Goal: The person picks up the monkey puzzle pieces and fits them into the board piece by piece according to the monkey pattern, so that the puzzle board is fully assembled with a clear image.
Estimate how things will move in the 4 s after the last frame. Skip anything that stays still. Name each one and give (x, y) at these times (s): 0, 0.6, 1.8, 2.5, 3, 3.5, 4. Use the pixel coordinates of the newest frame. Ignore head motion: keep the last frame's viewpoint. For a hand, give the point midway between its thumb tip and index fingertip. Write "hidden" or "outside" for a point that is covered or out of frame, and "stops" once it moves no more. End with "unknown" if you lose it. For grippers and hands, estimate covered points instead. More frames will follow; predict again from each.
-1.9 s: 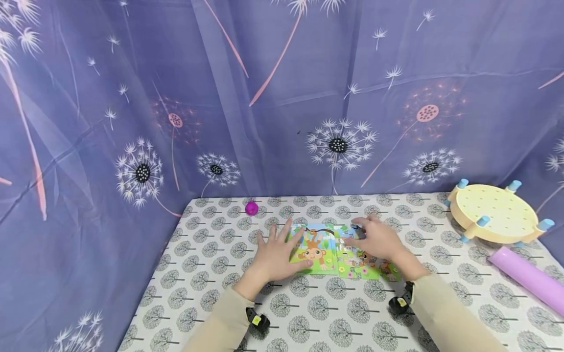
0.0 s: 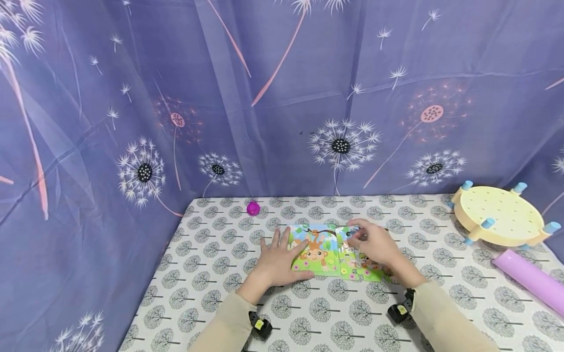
blue sky corner puzzle piece: (345, 234) (329, 234) (301, 232) stops
right hand: (350, 232) (336, 234) (306, 233) (339, 230) (367, 232) stops

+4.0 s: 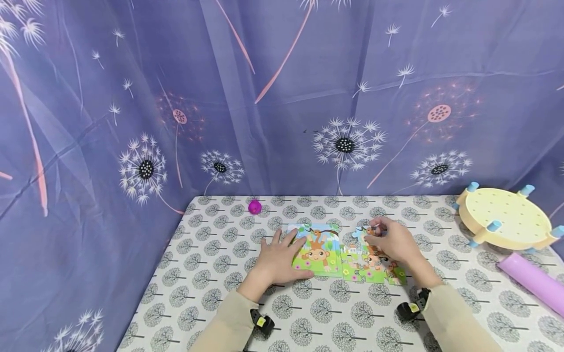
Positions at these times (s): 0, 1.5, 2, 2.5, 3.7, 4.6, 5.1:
monkey tail puzzle piece: (367, 233) (357, 230) (328, 232) (315, 232) stops
right hand: (370, 233) (367, 227) (338, 228) (322, 228) (324, 231) (340, 229) (385, 230)

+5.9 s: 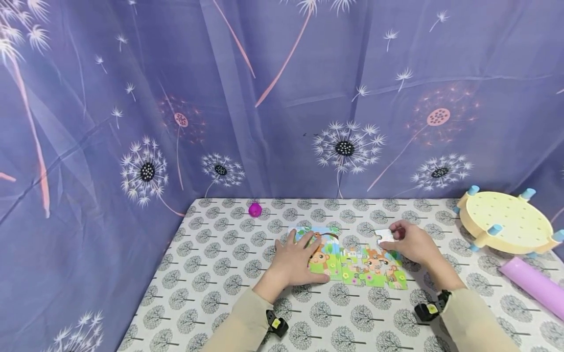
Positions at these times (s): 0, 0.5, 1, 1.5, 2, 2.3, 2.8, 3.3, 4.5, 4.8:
tree branch corner puzzle piece: (384, 236) (385, 235) (382, 235) (364, 236) (339, 237) (331, 237) stops
right hand: (387, 238) (391, 232) (390, 228) (372, 230) (348, 232) (338, 233) (334, 233) (334, 233) (332, 234) (342, 233)

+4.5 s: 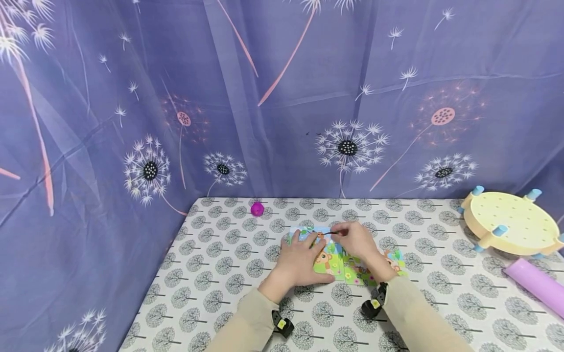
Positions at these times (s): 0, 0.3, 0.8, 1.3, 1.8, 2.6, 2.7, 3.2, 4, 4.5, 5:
white fence puzzle piece: (353, 253) (353, 253) (353, 253) (354, 253) (354, 253) (347, 251) (341, 252) (310, 251) (301, 250) stops
left hand: (334, 258) (337, 258) (338, 257) (329, 257) (312, 256) (306, 256) stops
right hand: (335, 234) (344, 233) (357, 249) (358, 257) (359, 257) (356, 249) (351, 249) (321, 249) (310, 248) stops

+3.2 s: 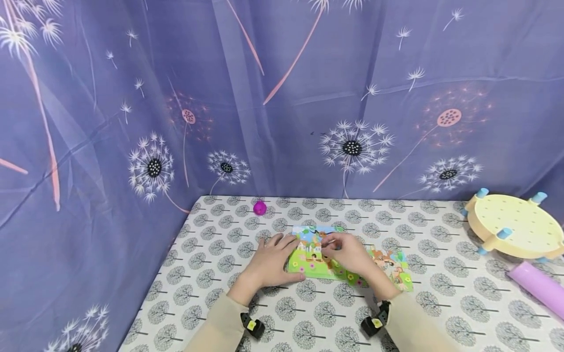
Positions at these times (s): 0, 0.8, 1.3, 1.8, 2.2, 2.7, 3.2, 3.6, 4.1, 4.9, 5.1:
right hand: (324, 249) (312, 248) (312, 249) (313, 250) (320, 252) (354, 248) (377, 258) (378, 261) (380, 263) (382, 261) (383, 257)

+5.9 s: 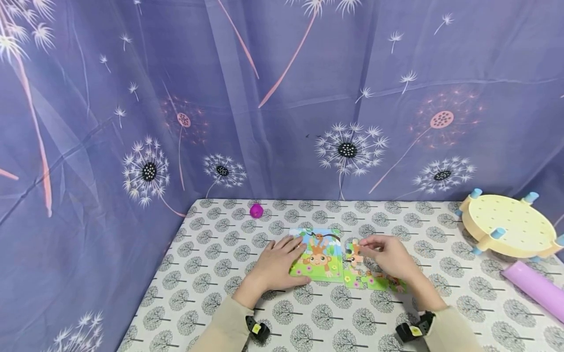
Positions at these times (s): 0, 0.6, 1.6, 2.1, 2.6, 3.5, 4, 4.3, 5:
monkey face puzzle piece: (355, 254) (319, 250) (314, 252) (316, 255) stops
right hand: (361, 248) (328, 247) (321, 246) (324, 251) (332, 251) (391, 256) (396, 261) (397, 260) (395, 252)

